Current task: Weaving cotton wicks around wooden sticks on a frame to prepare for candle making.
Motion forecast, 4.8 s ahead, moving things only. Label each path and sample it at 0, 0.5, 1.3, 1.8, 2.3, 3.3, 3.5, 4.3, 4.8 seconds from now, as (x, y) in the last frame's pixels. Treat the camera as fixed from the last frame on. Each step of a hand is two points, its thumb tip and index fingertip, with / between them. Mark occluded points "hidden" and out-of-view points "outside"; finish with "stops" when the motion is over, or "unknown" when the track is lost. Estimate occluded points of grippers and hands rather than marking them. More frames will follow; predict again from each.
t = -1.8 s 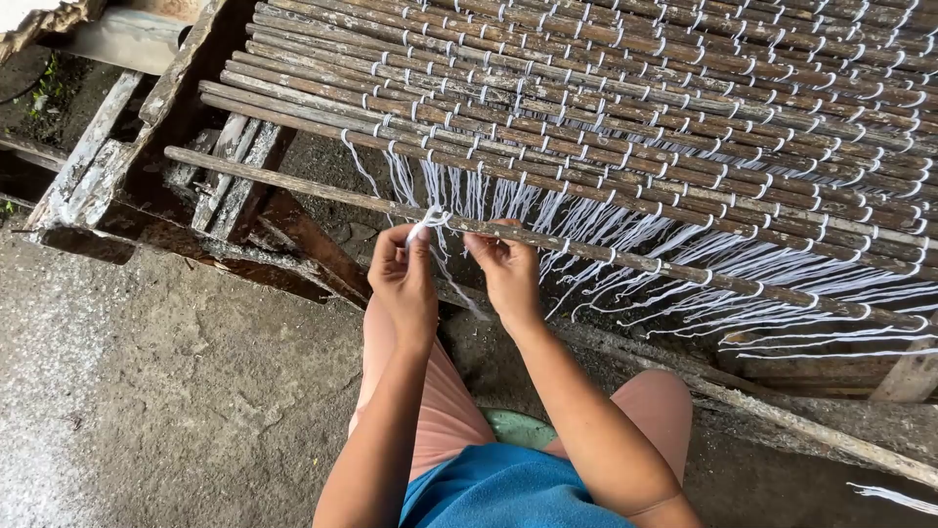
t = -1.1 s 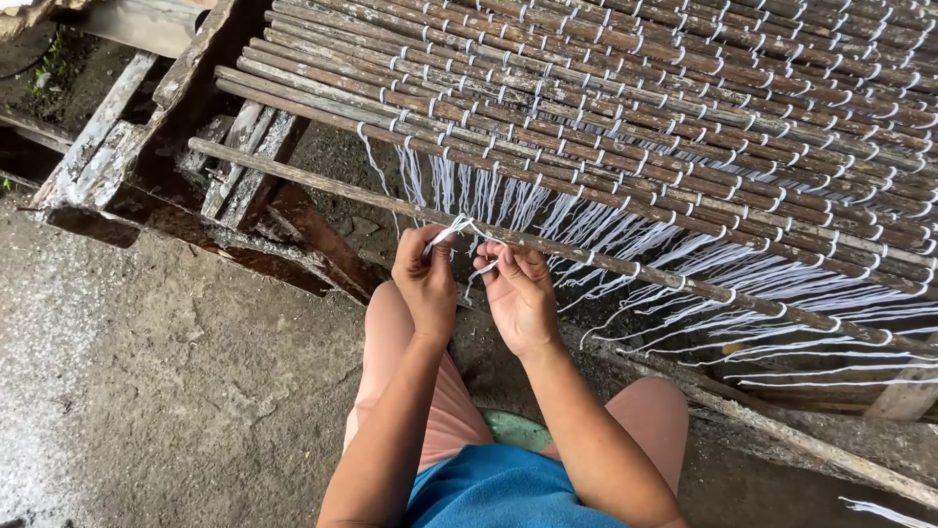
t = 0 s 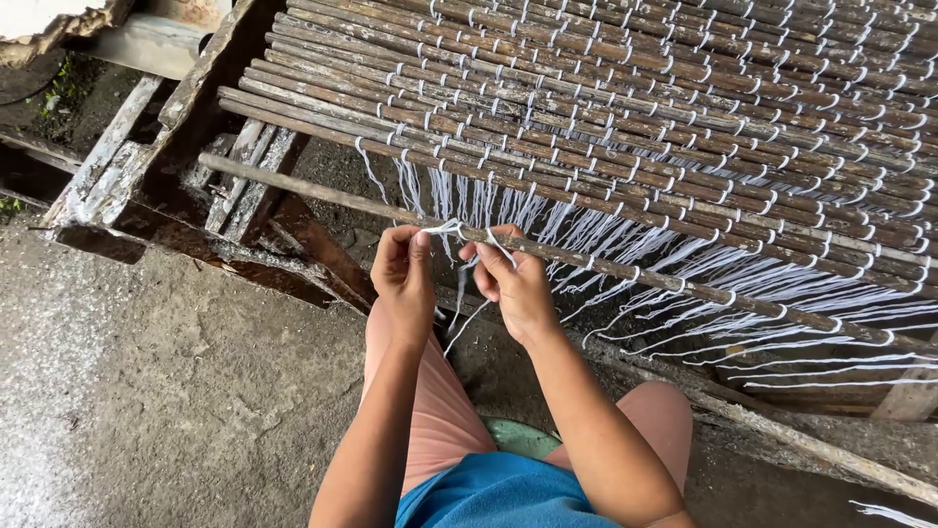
small bunch of white cotton wicks: (444, 229) (431, 227) (434, 226) (437, 230) (437, 231) (430, 235) (433, 237) (401, 212) (404, 217)
left hand: (421, 233)/(427, 234) (426, 231)/(433, 236) (428, 234)/(435, 236) (423, 251)/(436, 253) (419, 247)/(432, 249) (426, 251)/(424, 252) (425, 256)/(425, 252) (378, 213)/(386, 210) (403, 227)/(413, 223)
right hand: (482, 245)/(483, 242) (513, 249)/(485, 256) (476, 287)/(465, 303) (462, 338)/(460, 352) (431, 242)/(433, 240) (440, 245)/(440, 240) (433, 255)/(435, 252) (472, 268)/(467, 269) (448, 283)/(436, 289)

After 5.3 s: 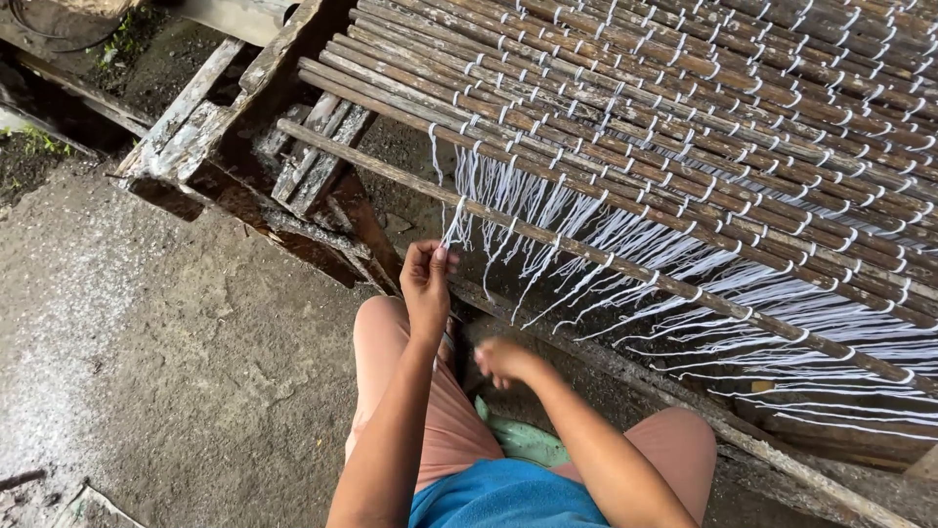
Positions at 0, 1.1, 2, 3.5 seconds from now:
left hand: (440, 248)/(447, 250) (415, 222)/(422, 225) (449, 208)/(455, 217) (431, 220)/(445, 227)
right hand: (478, 351)/(480, 363) (481, 283)/(471, 285) (479, 243)/(455, 246) (455, 265)/(446, 264)

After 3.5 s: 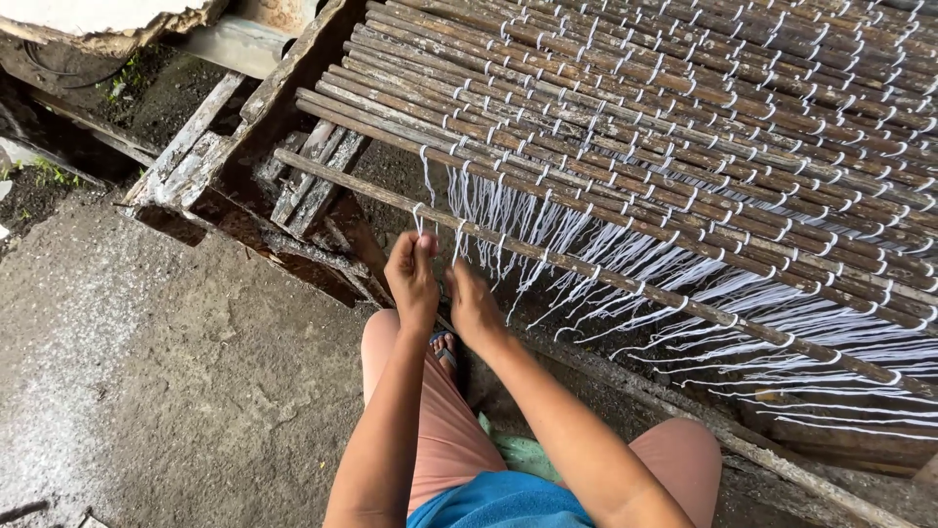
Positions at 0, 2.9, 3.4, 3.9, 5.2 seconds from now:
wooden stick with bunched white wicks: hidden outside outside outside (683, 365)
thick bundle of white cotton wicks: hidden outside outside (850, 58) (779, 461)
right hand: (450, 280)/(442, 280) outside unknown

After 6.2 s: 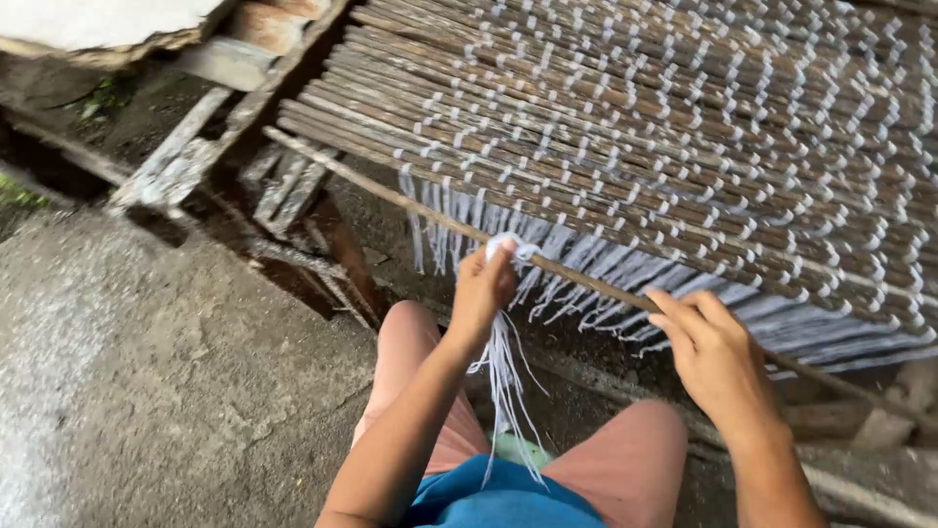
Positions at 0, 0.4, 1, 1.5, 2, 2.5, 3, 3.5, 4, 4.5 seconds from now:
wooden stick with bunched white wicks: (564, 273) (613, 274) (635, 278) (596, 269) stops
thick bundle of white cotton wicks: (503, 264) (512, 257) (564, 278) stops
white cotton wick: hidden hidden hidden (581, 275) (628, 294) (693, 304) (731, 323) (755, 324) (769, 329) (690, 341)
white cotton wick: hidden hidden hidden hidden hidden (602, 289) (602, 289) (657, 298) (648, 304) (637, 303)
left hand: (511, 246)/(514, 264) (522, 248)/(517, 265) (589, 290)/(590, 299) (570, 288)/(568, 290) (561, 284)/(562, 286) (566, 288)/(567, 286) (597, 326)/(604, 315) (672, 313)/(672, 316) (669, 317)/(667, 312) (646, 316)/(667, 324)
right hand: (657, 324)/(650, 289) (688, 299)/(693, 290) (694, 315)/(710, 298) (571, 290)/(573, 279) (640, 294)/(635, 291) (686, 326)/(689, 306) (743, 331)/(734, 306) (771, 334)/(757, 320) (779, 343)/(771, 332) (691, 354)/(686, 337)

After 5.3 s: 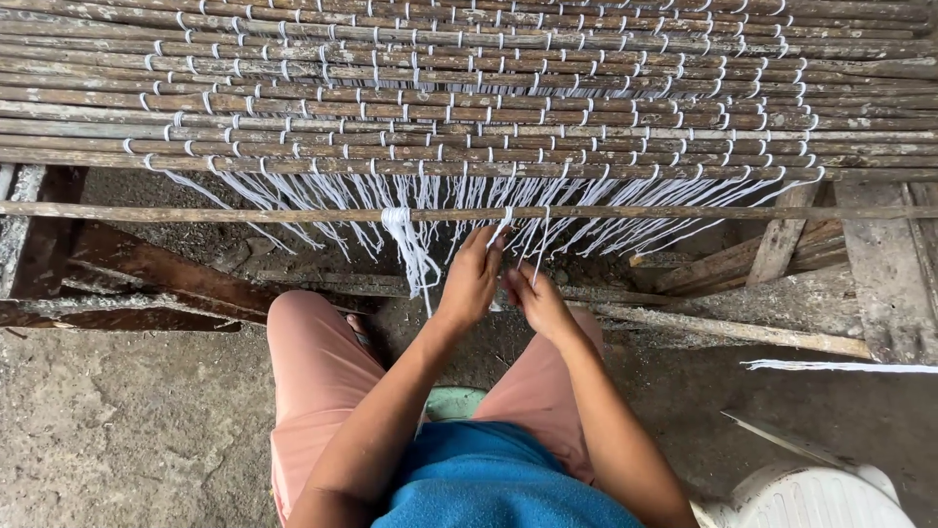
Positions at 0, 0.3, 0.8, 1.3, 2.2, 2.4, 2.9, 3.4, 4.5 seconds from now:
white cotton wick: (538, 264) (541, 278) (554, 285) (524, 289) (515, 290) (502, 286) (502, 284) (514, 279) (521, 251)
left hand: (499, 240)/(509, 230) (494, 281)/(480, 250) (504, 292)/(504, 294) (519, 307)/(525, 304) (501, 323)/(506, 321) (494, 315)/(496, 315) (495, 311)/(492, 313) (511, 315)/(507, 319) (498, 249)/(505, 240)
right hand: (508, 271)/(503, 289) (516, 279)/(508, 300) (548, 307)/(539, 289) (515, 318)/(517, 316) (495, 330)/(500, 327) (506, 324)/(505, 327) (520, 309)/(514, 331) (507, 315)/(503, 339) (497, 235)/(500, 228)

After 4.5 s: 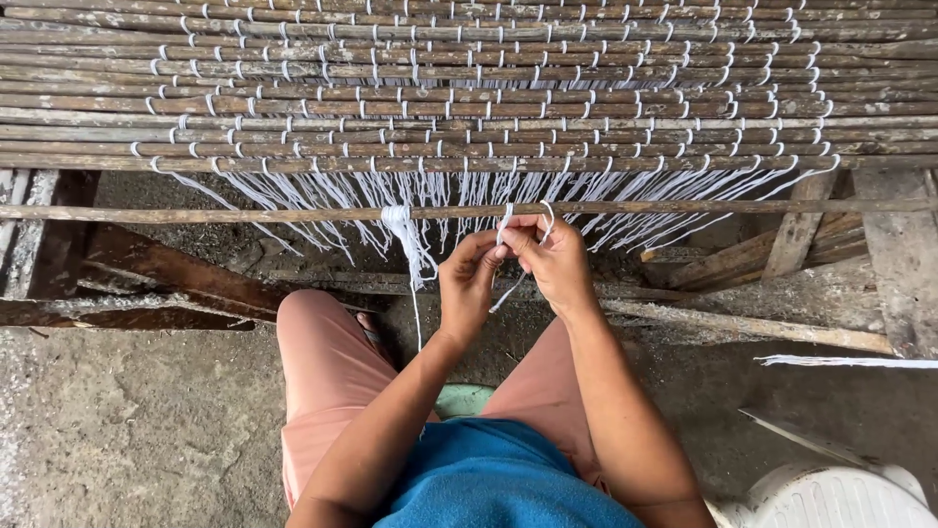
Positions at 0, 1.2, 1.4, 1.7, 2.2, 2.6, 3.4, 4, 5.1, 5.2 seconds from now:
white cotton wick: (528, 246) (751, 275) (749, 272) (760, 268) (713, 257) (733, 242) stops
white cotton wick: (503, 232) (440, 232) (440, 232) (443, 233) (459, 231) (460, 236) (447, 231) (669, 280) (660, 242) (660, 242)
left hand: (505, 245)/(512, 235) (449, 230)/(453, 239) (448, 233)/(452, 240) (450, 236)/(454, 245) (463, 238)/(469, 237) (403, 256)/(376, 236) (402, 231)/(406, 225) (392, 237)/(384, 228) (403, 242)/(409, 250) (398, 240)/(410, 246)
right hand: (504, 231)/(506, 224) (790, 215)/(764, 224) (800, 214)/(770, 224) (817, 216)/(778, 223) (592, 275)/(586, 285) (459, 261)/(468, 221) (446, 214)/(442, 209) (680, 218)/(662, 229) (477, 320)/(481, 331) (455, 285)/(452, 293)

